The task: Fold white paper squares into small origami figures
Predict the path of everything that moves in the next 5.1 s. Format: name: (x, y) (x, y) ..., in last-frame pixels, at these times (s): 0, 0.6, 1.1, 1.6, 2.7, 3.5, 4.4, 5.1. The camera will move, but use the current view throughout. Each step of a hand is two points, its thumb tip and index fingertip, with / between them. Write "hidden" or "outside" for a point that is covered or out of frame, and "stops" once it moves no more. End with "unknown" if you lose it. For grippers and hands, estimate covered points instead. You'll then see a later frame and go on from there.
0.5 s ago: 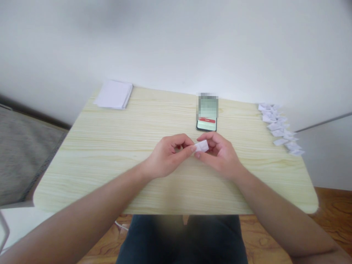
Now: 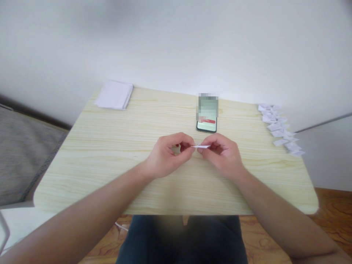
small folded white paper: (202, 147) (198, 147) (199, 153) (197, 154) (195, 152) (197, 153) (195, 144) (196, 151)
left hand: (194, 150)/(194, 149) (191, 150)/(192, 146) (191, 156)/(195, 155) (194, 155)/(194, 152) (194, 146)/(193, 146) (196, 150)/(192, 152) (196, 150)/(189, 158) (195, 146)/(190, 155)

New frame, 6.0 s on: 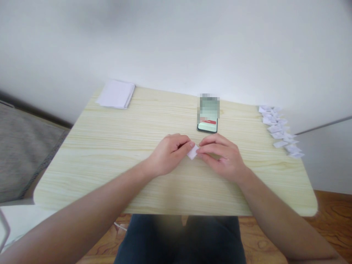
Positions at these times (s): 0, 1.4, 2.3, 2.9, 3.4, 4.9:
left hand: (194, 143)/(189, 155) (190, 149)/(189, 149) (192, 146)/(190, 148) (191, 146)/(195, 145) (189, 146)/(193, 146) (189, 149)/(192, 148)
right hand: (202, 155)/(196, 154) (201, 149)/(202, 152) (199, 145)/(203, 149) (199, 146)/(202, 147) (204, 147)/(200, 146) (198, 149)/(200, 151)

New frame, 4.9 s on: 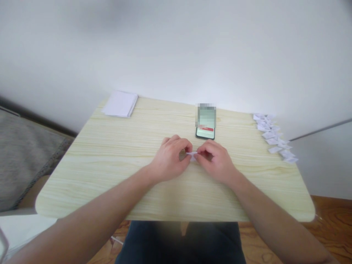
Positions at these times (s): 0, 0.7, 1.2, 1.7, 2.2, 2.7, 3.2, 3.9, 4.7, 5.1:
small folded white paper: (193, 155) (193, 150) (197, 151) (197, 150) (196, 151) (197, 150) (196, 149) (195, 148) (198, 146) (197, 145)
left hand: (188, 155)/(191, 154) (190, 153)/(194, 151) (191, 153)/(193, 154) (192, 151)/(190, 152) (192, 150)/(190, 151) (190, 150)/(193, 152) (192, 152)/(194, 151) (190, 148)/(195, 148) (193, 147)/(193, 148) (194, 146)/(195, 146)
right hand: (197, 155)/(198, 156) (201, 154)/(199, 154) (202, 155)/(198, 155) (202, 152)/(204, 155) (201, 152)/(205, 155) (204, 153)/(201, 153) (199, 154)/(197, 151) (197, 151)/(197, 148) (199, 151)/(199, 145) (201, 147)/(198, 144)

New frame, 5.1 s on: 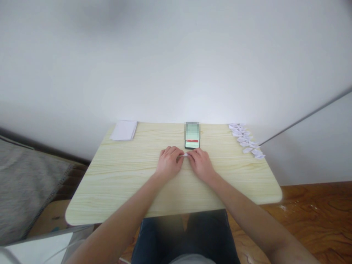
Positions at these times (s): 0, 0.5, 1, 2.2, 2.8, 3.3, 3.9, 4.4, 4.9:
small folded white paper: (185, 155) (190, 137) (190, 106) (196, 113) (196, 114) (196, 115) (199, 112) (193, 116) (195, 115)
left hand: (183, 156)/(184, 156) (188, 137)/(187, 140) (188, 104)/(186, 107) (194, 113)/(195, 117) (193, 113)/(193, 118) (193, 114)/(194, 117) (197, 115)/(198, 110) (192, 115)/(192, 115) (193, 114)/(192, 111)
right hand: (189, 156)/(186, 154) (194, 139)/(193, 140) (193, 109)/(194, 113) (199, 112)/(198, 115) (199, 115)/(196, 113) (199, 115)/(198, 112) (200, 114)/(201, 111) (194, 120)/(193, 116) (195, 116)/(196, 117)

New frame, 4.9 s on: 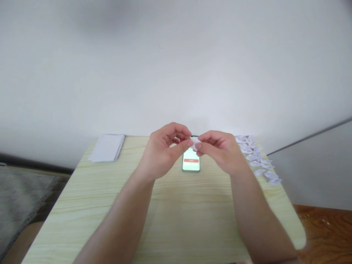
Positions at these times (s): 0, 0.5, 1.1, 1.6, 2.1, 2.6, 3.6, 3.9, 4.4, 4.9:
left hand: (193, 142)/(191, 137) (191, 141)/(191, 143) (189, 147)/(192, 150) (188, 150)/(192, 154) (189, 149)/(192, 154) (189, 143)/(190, 145) (192, 143)/(193, 135) (192, 142)/(190, 140) stops

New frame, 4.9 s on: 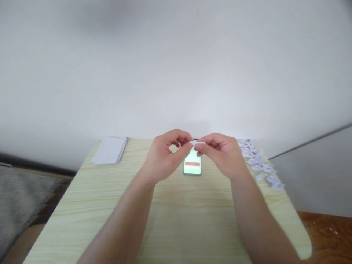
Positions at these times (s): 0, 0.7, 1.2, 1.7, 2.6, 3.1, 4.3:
right hand: (197, 145)/(197, 145) (198, 147)/(197, 147) (198, 148)/(200, 149) (201, 144)/(203, 148) (196, 145)/(199, 152) (198, 142)/(199, 150) (208, 147)/(206, 146)

